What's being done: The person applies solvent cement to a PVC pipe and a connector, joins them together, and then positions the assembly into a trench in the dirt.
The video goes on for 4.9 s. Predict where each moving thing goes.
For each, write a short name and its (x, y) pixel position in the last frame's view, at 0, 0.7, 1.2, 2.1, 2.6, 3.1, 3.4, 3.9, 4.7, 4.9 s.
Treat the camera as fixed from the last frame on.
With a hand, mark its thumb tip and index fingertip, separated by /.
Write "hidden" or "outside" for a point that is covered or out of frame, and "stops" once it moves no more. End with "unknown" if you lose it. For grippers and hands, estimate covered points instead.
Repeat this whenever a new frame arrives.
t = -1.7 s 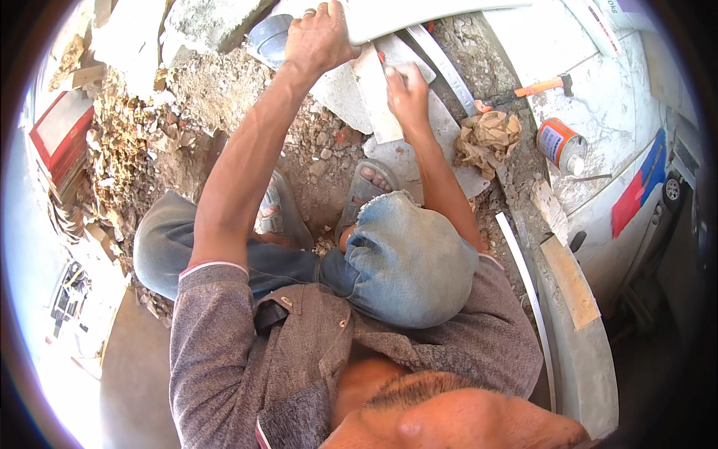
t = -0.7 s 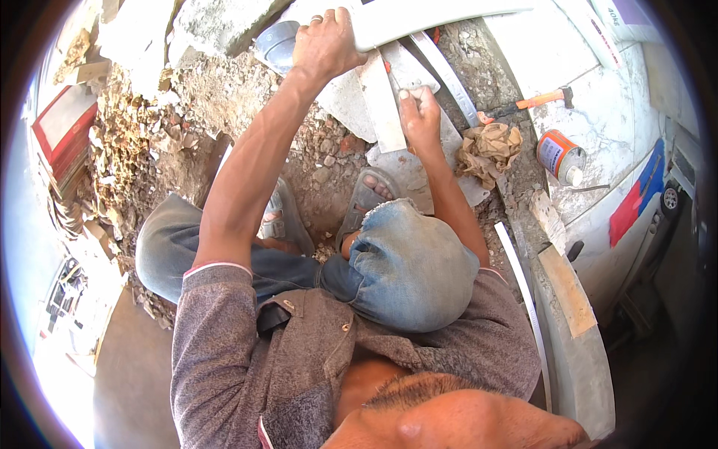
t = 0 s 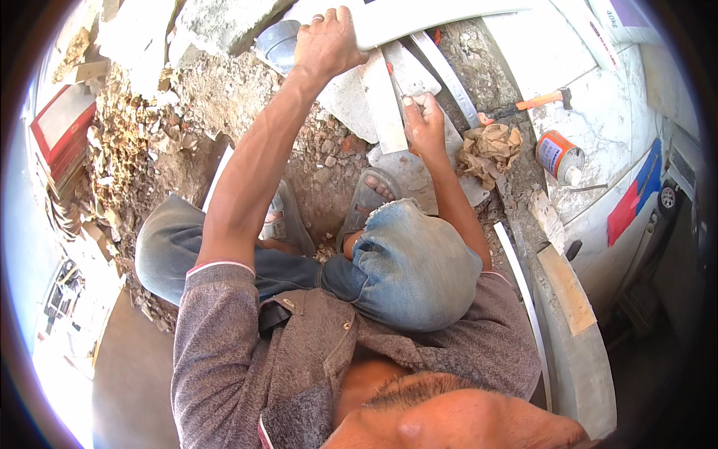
white PVC pipe with grey elbow: (393, 18) (416, 34) (395, 10) (402, 10) (407, 26) (405, 14) (405, 8) (398, 6) (403, 4) (404, 16)
hacksaw blade: (393, 76) (389, 75) (380, 51) (380, 41) (388, 55) (385, 48) (380, 39) (373, 39) (361, 19) (374, 35)
left hand: (364, 49)/(336, 18) (373, 72)/(361, 39) (357, 41)/(339, 13) (351, 48)/(338, 12) (364, 63)/(349, 28) (361, 55)/(345, 13) (357, 51)/(340, 14) (353, 45)/(336, 13) (353, 47)/(333, 17) (356, 63)/(338, 27)
right hand: (398, 89)/(399, 94) (402, 94)/(408, 92) (391, 65)/(393, 70) (386, 52)/(394, 54) (399, 72)/(402, 77) (394, 65)/(398, 71) (387, 54)/(392, 59) (383, 55)/(394, 55) (375, 30)/(384, 24) (385, 48)/(393, 40)

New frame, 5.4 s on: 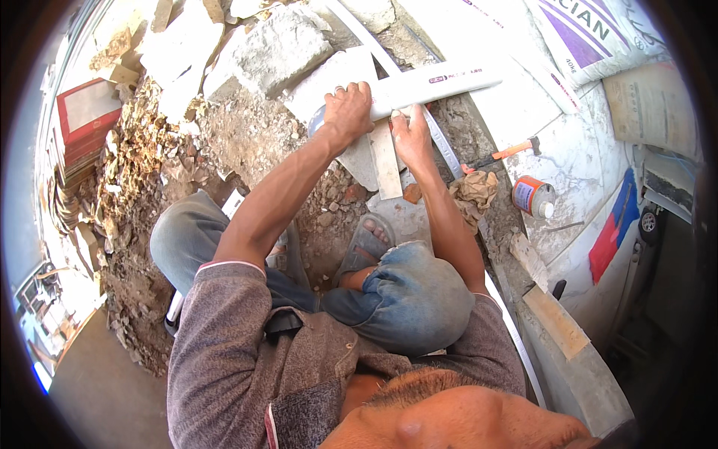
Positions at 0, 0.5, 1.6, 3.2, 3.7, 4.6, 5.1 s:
white PVC pipe with grey elbow: (404, 90) (400, 91) (403, 95) (406, 107) stops
hacksaw blade: (389, 103) (385, 112) (393, 130) (393, 133) (388, 112) (396, 133) (391, 116)
right hand: (396, 114)/(400, 118) (396, 124)/(399, 126) (398, 141)/(400, 141) (397, 144)/(396, 148) (397, 133)/(397, 137) (405, 164)/(405, 169) (395, 132)/(397, 138)

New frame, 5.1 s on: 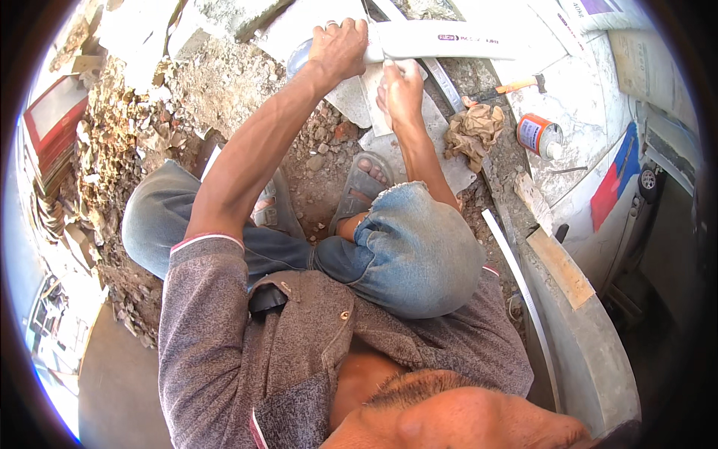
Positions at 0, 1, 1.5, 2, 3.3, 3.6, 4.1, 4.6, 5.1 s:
white PVC pipe with grey elbow: (399, 39) (397, 35) (393, 33) (399, 40) (399, 41) (396, 37) (393, 25) (398, 26) (388, 31)
hacksaw blade: (380, 45) (377, 37) (378, 58) (389, 79) (384, 75) (378, 56) (389, 77) (388, 71) (392, 68)
left hand: (356, 56)/(354, 32) (357, 53)/(354, 29) (353, 55)/(348, 28) (354, 54)/(354, 33) (355, 55)/(352, 33) (352, 55)/(350, 30) (355, 54)/(346, 25) (364, 58)/(359, 20) (348, 71)/(347, 32)
right hand: (387, 62)/(389, 68) (389, 64)/(392, 68) (388, 88)/(389, 94) (404, 113)/(405, 116) (394, 107)/(393, 112) (384, 75)/(388, 81) (406, 106)/(407, 110) (393, 115)/(401, 105) (413, 114)/(411, 99)

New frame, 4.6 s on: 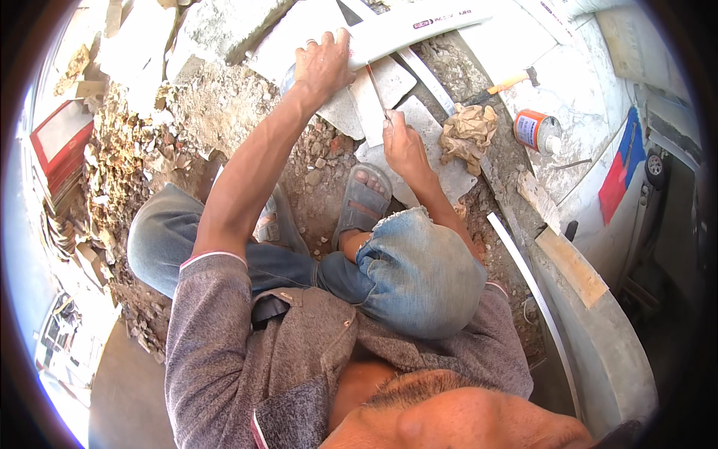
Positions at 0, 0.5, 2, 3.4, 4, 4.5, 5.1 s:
white PVC pipe with grey elbow: (379, 36) (371, 42) (372, 53) (375, 53) (372, 40) stops
hacksaw blade: (374, 82) (373, 78) (350, 59) (356, 70) (355, 61) (367, 83) (362, 83)
left hand: (350, 72)/(341, 35) (335, 86)/(333, 47) (343, 87)/(329, 54) (346, 84)/(329, 53) (345, 80)/(326, 50) (342, 75)/(324, 44) (340, 75)/(323, 44)
right hand: (382, 125)/(390, 114) (398, 121)/(396, 107) (358, 75)/(358, 70) (364, 99)/(367, 97) (360, 77)/(365, 76) (370, 99)/(372, 99) (369, 105)/(370, 105)

